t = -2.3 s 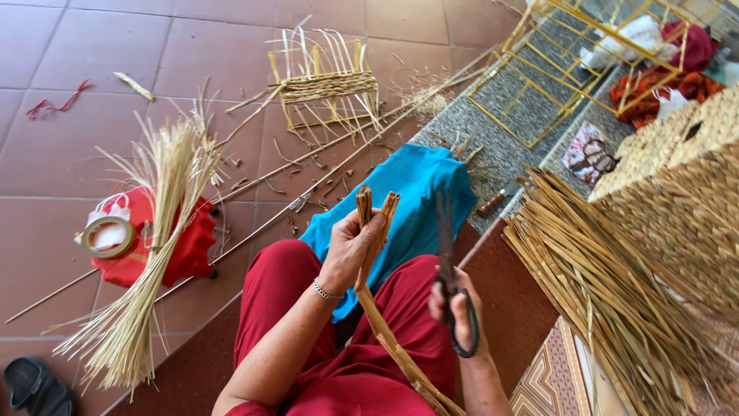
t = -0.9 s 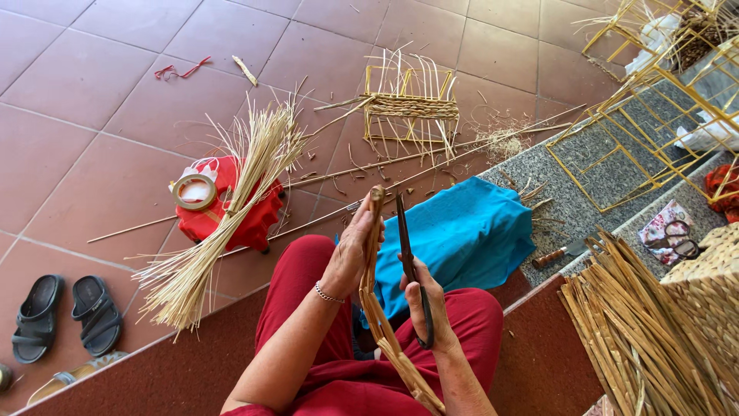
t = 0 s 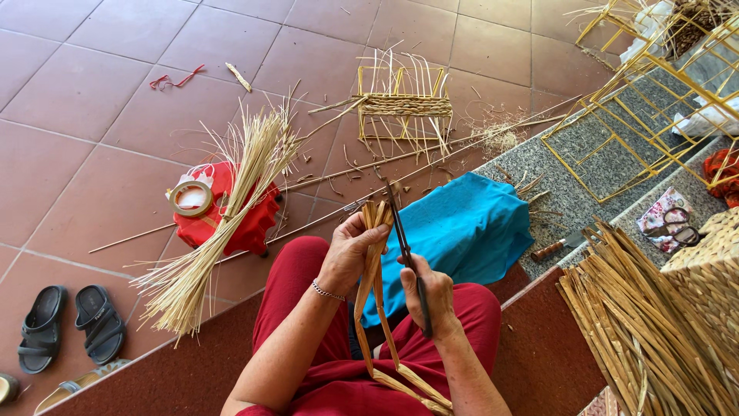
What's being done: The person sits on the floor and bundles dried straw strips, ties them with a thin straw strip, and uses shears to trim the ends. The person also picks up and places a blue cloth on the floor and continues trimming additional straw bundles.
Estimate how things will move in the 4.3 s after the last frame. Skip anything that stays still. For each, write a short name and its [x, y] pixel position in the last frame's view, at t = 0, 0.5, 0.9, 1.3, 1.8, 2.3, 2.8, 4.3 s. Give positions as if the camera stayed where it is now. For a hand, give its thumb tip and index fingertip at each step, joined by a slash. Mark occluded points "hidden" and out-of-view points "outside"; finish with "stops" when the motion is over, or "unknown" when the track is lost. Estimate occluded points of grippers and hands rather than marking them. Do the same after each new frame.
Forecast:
black-handled shears: [409, 261] [499, 286] [523, 347] [521, 359] [521, 359] [521, 359] [521, 359] [536, 278]
thin bundle of dried straw strips: [372, 306] [385, 323] [397, 316] [405, 326] [406, 326] [405, 323] [414, 315] [402, 309]
left hand: [384, 227]/[382, 223] [364, 199]/[365, 204] [377, 191]/[392, 203] [404, 205]/[407, 210] [401, 209]/[405, 213] [421, 221]/[425, 217] [402, 215]/[410, 214] [389, 204]/[392, 213]
right hand: [404, 268]/[403, 254] [483, 291]/[504, 284] [514, 360]/[529, 344] [524, 353]/[527, 341] [564, 326]/[576, 325] [522, 269]/[518, 272] [427, 253]/[420, 259] [546, 305]/[525, 269]

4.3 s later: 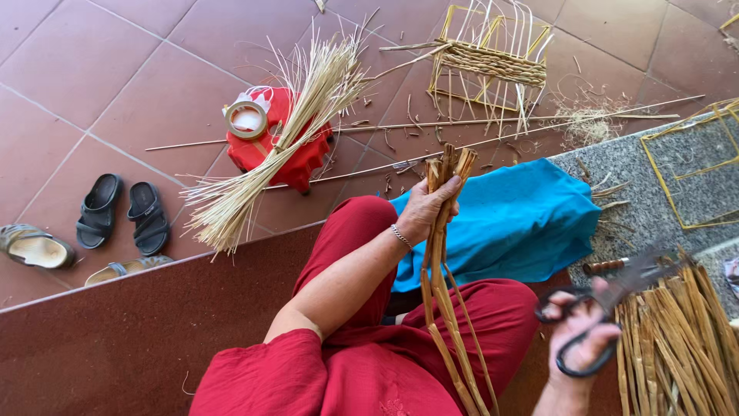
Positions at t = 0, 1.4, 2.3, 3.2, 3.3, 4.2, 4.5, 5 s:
black-handled shears: [606, 300] [472, 220] [474, 228] [575, 323] [579, 361] [598, 412] stops
thin bundle of dried straw strips: [441, 289] [420, 283] [419, 294] [432, 264] [435, 241] [405, 206] [400, 222] [409, 244]
left hand: [457, 179]/[455, 189] [440, 182]/[440, 183] [447, 189]/[443, 190] [392, 129]/[400, 137] [374, 113]/[390, 116] [321, 97]/[339, 104] [261, 153]/[278, 161] [248, 174]/[242, 170]
right hand: [606, 330]/[588, 285] [461, 222]/[462, 217] [462, 235]/[464, 218] [549, 320]/[573, 325] [551, 354]/[583, 361] [476, 299]/[426, 235] [484, 245]/[471, 213] [463, 238]/[458, 238]

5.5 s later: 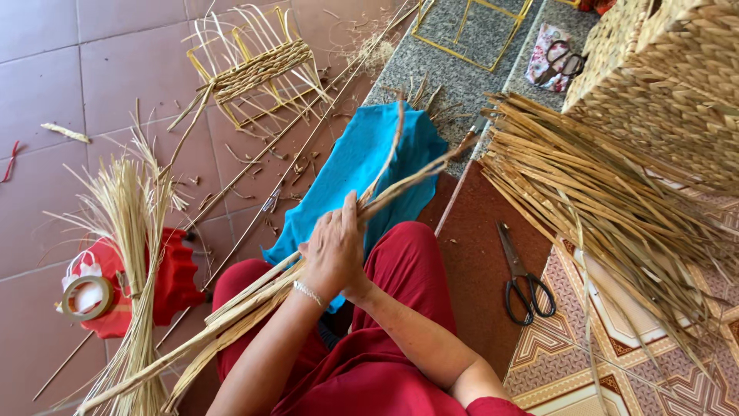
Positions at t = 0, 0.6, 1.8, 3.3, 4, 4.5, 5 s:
black-handled shears: [520, 276] [522, 285] [308, 252] [302, 239] [316, 182] [306, 219] [324, 208]
thin bundle of dried straw strips: [289, 277] [253, 287] [221, 329] [220, 328] [220, 329] [221, 332] [224, 324]
left hand: [362, 224]/[353, 197] [307, 197]/[308, 185] [272, 210]/[264, 197] [261, 209]/[258, 206] [271, 217]/[272, 210] [274, 212]/[271, 203] [277, 212]/[272, 204]
right hand: [299, 253]/[315, 227] [522, 291]/[541, 279] [341, 253]/[321, 234] [321, 240]/[308, 230] [334, 181]/[320, 180] [313, 232]/[317, 197] [330, 215]/[329, 193]

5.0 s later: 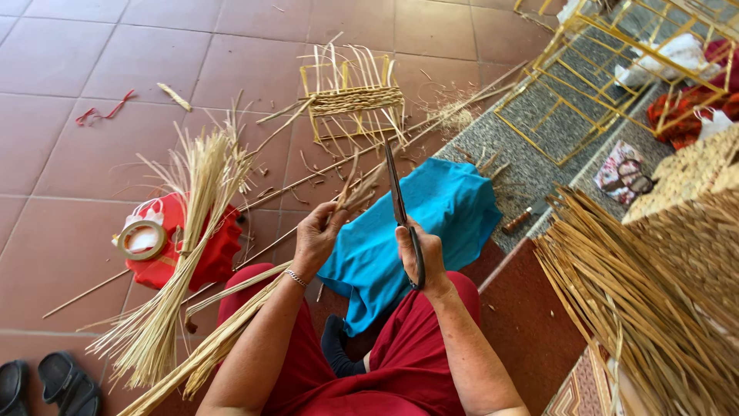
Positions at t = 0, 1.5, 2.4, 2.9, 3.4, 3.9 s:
black-handled shears: [403, 220] [522, 354] [528, 356] stops
thin bundle of dried straw strips: [263, 298] [426, 257] [447, 246] stops
thick bundle of dried straw strips: hidden hidden [593, 335] [594, 328] [504, 298] [433, 287]
left hand: [346, 213]/[342, 205] [390, 300]/[406, 295] [397, 271]/[409, 264] [417, 261]/[424, 253] [453, 256]/[449, 233] [404, 249]/[400, 235]
right hand: [399, 229]/[399, 210] [508, 356]/[533, 358] [556, 312]/[578, 302] [573, 308]/[577, 303] [481, 282]/[491, 257] [420, 256]/[419, 251]

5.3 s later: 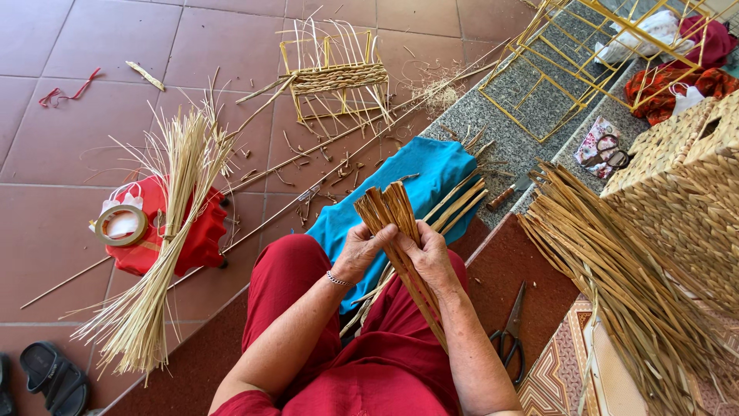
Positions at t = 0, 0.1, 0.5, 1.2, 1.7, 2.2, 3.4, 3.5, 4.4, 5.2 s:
black-handled shears: [509, 335] [509, 335] [509, 335] [503, 325] [521, 321] [422, 259] [396, 261] [396, 259] [396, 265] [402, 255]
thick bundle of dried straw strips: [413, 268] [412, 268] [405, 273] [418, 303] [411, 301] [399, 298] [380, 287] [381, 288] [381, 292] [387, 300]
left hand: [389, 230]/[394, 224] [385, 224]/[393, 221] [393, 222]/[404, 220] [392, 221]/[393, 220] [390, 224]/[388, 222] [384, 223]/[382, 224] [363, 215]/[366, 211] [367, 218]/[369, 214] [361, 214]/[361, 206] [369, 218]/[384, 222]
right hand: [399, 233]/[395, 231] [399, 233]/[395, 230] [387, 241]/[382, 238] [485, 344]/[507, 338] [516, 317]/[518, 320] [422, 276]/[417, 243] [395, 276]/[393, 245] [395, 273]/[394, 242] [397, 279]/[389, 251] [397, 270]/[397, 239]

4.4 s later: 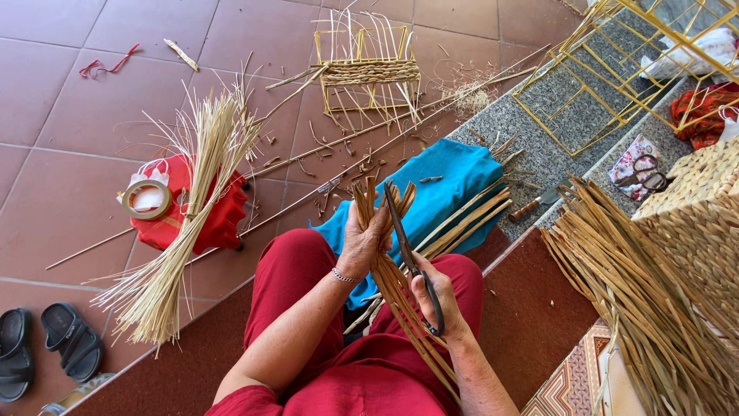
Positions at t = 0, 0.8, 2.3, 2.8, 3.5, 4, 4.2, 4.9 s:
black-handled shears: [413, 263] [420, 254] [426, 257] [431, 256] [456, 248] [517, 287] [522, 296] [546, 295]
thick bundle of dried straw strips: [395, 289] [400, 298] [403, 290] [401, 291] [401, 281] [372, 255] [364, 236] [368, 245]
left hand: [381, 208]/[382, 200] [389, 213]/[404, 219] [397, 225]/[395, 207] [396, 221]/[396, 219] [368, 201]/[375, 210] [304, 167]/[313, 170] [278, 164]/[289, 162] [274, 168]/[290, 170]
right hand: [414, 278]/[406, 248] [414, 268]/[416, 237] [425, 266]/[418, 241] [429, 269]/[428, 238] [463, 262]/[443, 241] [513, 299]/[526, 283] [517, 309]/[528, 290] [424, 295]/[394, 257]

